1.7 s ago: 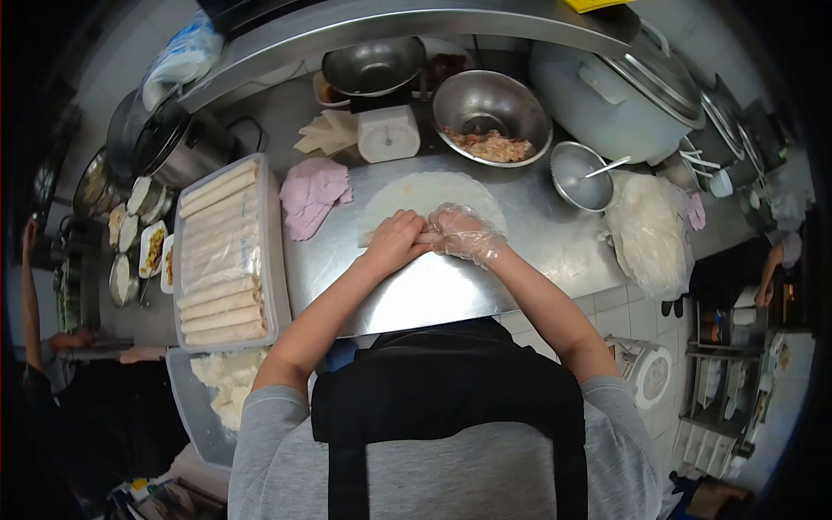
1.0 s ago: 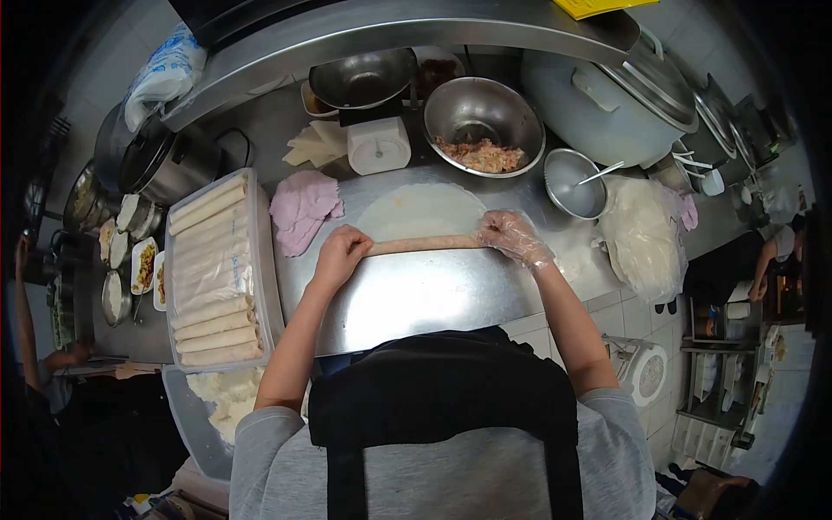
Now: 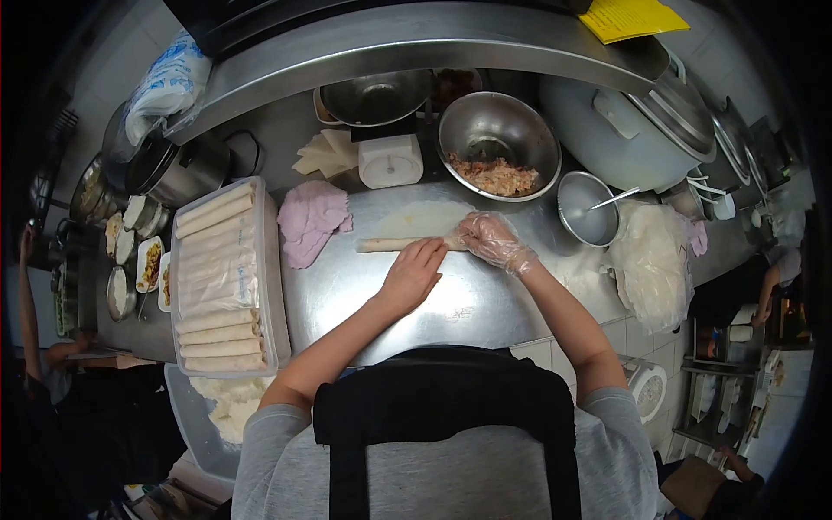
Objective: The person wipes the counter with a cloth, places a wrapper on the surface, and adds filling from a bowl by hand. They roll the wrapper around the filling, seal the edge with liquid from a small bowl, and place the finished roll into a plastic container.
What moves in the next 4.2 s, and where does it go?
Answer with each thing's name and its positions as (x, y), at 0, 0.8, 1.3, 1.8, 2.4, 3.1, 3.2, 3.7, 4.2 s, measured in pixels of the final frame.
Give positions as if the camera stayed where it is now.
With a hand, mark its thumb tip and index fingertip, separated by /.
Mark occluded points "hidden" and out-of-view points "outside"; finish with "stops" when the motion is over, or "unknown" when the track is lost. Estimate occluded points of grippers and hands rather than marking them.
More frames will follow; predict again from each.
spring roll (wrapper with meat filling): (422, 243) (433, 271) (443, 303) (455, 308) (451, 308) stops
left hand: (439, 271)/(445, 241) (438, 274)/(452, 264) (455, 334)/(462, 301) (462, 336)/(457, 301) (463, 338)/(453, 301) (464, 338)/(453, 301) (465, 338)/(455, 300) (459, 338)/(445, 301) (459, 337)/(443, 300)
right hand: (461, 238)/(463, 233) (468, 275)/(466, 267) (496, 292)/(495, 283) (579, 210)/(591, 203) (491, 298)/(502, 281) (527, 261)/(541, 250) (562, 211)/(572, 206) (493, 259)/(513, 247) (452, 278)/(459, 250)

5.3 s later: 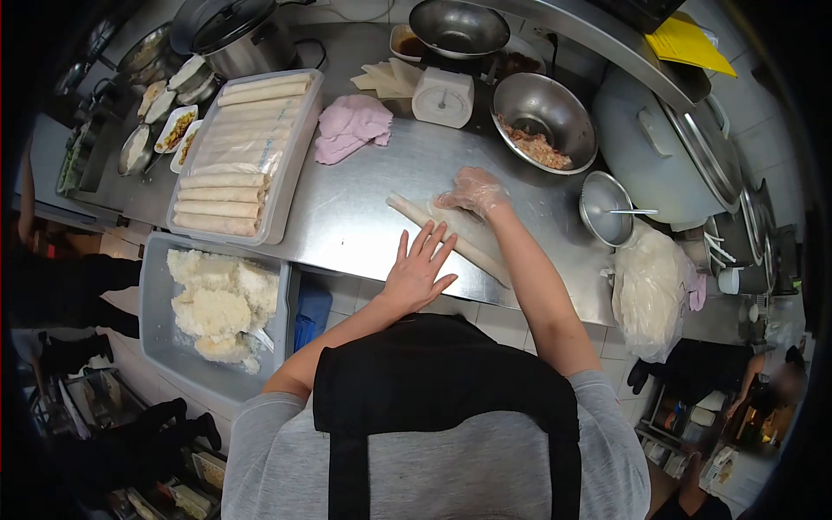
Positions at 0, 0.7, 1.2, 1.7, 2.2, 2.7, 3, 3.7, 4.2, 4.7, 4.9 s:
spring roll (wrapper with meat filling): (451, 239) (456, 241) (456, 235) (458, 216) (440, 249) (466, 220) (541, 213) (555, 235) (548, 241) (565, 252) (564, 228)
left hand: (454, 274)/(453, 231) (451, 274)/(454, 232) (448, 254)/(466, 234) (465, 226)/(477, 216) (452, 256)/(467, 238) (516, 244)/(518, 224) (556, 232)/(558, 213) (600, 237)/(604, 235) (596, 256)/(597, 251) (619, 230)/(615, 213) (610, 229)/(593, 226)
right hand: (447, 207)/(465, 192) (502, 256)/(524, 247) (496, 249)/(509, 246) (487, 238)/(489, 231) (481, 260)/(481, 252) (573, 255)/(579, 242) (563, 267)/(578, 242) (583, 229)/(598, 212) (580, 247)/(591, 220) (568, 253)/(550, 231) (597, 251)/(611, 223)

